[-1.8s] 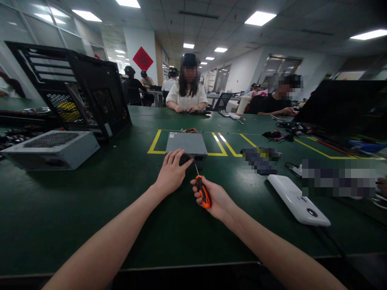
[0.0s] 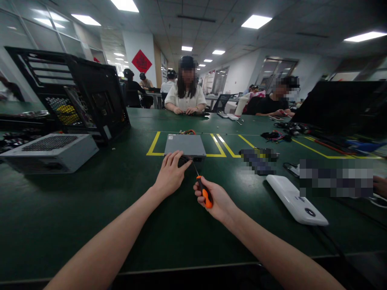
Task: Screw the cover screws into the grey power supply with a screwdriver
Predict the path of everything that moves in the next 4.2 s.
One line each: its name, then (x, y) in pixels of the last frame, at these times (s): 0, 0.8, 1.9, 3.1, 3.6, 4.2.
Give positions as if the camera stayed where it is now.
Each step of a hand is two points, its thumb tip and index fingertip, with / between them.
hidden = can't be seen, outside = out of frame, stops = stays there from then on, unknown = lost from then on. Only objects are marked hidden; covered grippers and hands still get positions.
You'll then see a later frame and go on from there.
orange and black screwdriver: (204, 192) (203, 193) (203, 192) (204, 193) (206, 191) (220, 183)
right hand: (200, 178)/(197, 182) (201, 179)/(196, 183) (202, 178)/(196, 183) (201, 177)/(196, 182) (201, 177)/(198, 181) (217, 167)/(211, 171)

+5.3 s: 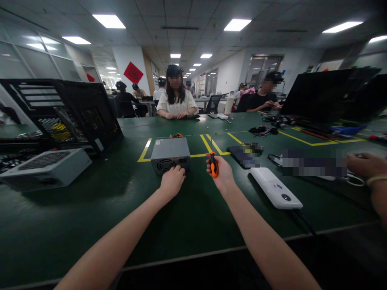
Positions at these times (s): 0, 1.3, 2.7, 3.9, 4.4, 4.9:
orange and black screwdriver: (213, 165) (197, 168) (188, 180) (186, 179) (195, 172) (160, 206)
left hand: (184, 176)/(184, 175) (170, 185)/(170, 183) (171, 183)/(176, 174) (170, 181)/(171, 164) (169, 180)/(173, 173) (163, 169)/(172, 174)
right hand: (214, 157)/(209, 155) (191, 167)/(197, 152) (185, 179)/(184, 174) (184, 181)/(183, 171) (194, 176)/(190, 170) (160, 208)/(148, 201)

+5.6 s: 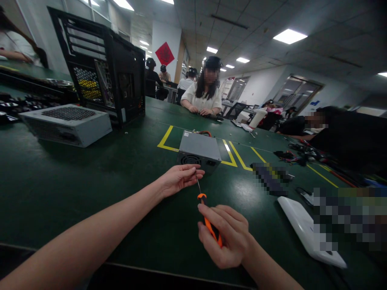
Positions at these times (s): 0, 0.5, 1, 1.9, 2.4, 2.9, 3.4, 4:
orange and black screwdriver: (209, 220) (202, 218) (199, 214) (194, 207) (192, 212) (212, 201) stops
left hand: (196, 170)/(200, 166) (195, 170)/(199, 166) (192, 167)/(195, 164) (188, 164)/(192, 160) (192, 166)/(197, 164) (196, 171)/(200, 173) (197, 174)/(200, 173) (197, 175)/(200, 173)
right hand: (205, 222)/(199, 212) (194, 232)/(191, 227) (195, 226)/(189, 226) (188, 221)/(184, 212) (185, 223)/(183, 216) (207, 204)/(204, 203) (208, 201)/(206, 201) (209, 200)/(207, 201)

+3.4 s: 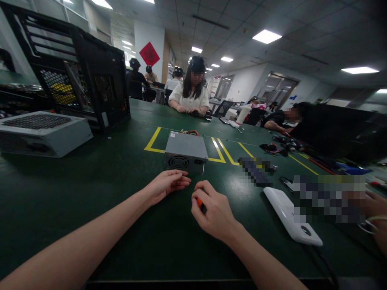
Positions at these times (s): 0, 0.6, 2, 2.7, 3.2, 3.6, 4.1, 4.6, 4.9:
orange and black screwdriver: (200, 201) (201, 200) (222, 189) stops
left hand: (183, 174)/(188, 173) (183, 175)/(188, 173) (182, 169)/(191, 155) stops
right hand: (194, 200)/(192, 200) (195, 200)/(193, 201) (221, 190)/(220, 182) (219, 192)/(220, 184) (221, 190)/(223, 186) (220, 190)/(223, 186) (219, 191)/(220, 186) (220, 193)/(220, 184) (220, 191)/(222, 183)

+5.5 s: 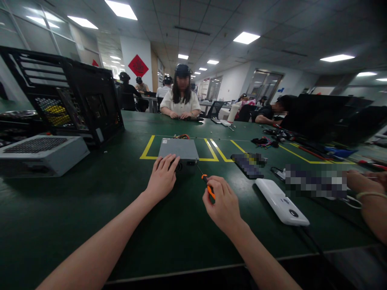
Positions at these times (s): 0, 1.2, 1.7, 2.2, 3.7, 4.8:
grey power supply with coloured wires: (178, 154) (178, 154) (178, 154) (179, 155) (158, 179) outside
orange and black screwdriver: (209, 187) (213, 187) (226, 183) (213, 167) (197, 175) (29, 228)
right hand: (208, 189)/(207, 183) (212, 187)/(210, 180) (223, 182)/(220, 176) (213, 163)/(212, 160) (182, 174)/(185, 176) outside/(30, 226)

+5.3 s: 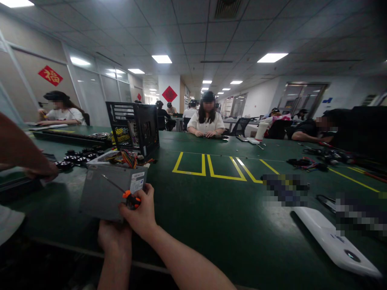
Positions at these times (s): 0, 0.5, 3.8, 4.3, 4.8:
grey power supply with coloured wires: (114, 190) (112, 188) (206, 176) (207, 173) (208, 172)
orange and black screwdriver: (132, 200) (132, 194) (228, 176) (228, 176) (236, 179)
right hand: (122, 207)/(129, 202) (122, 201)/(131, 197) (221, 171)/(220, 174) (222, 175)/(223, 179) (235, 174)/(230, 179)

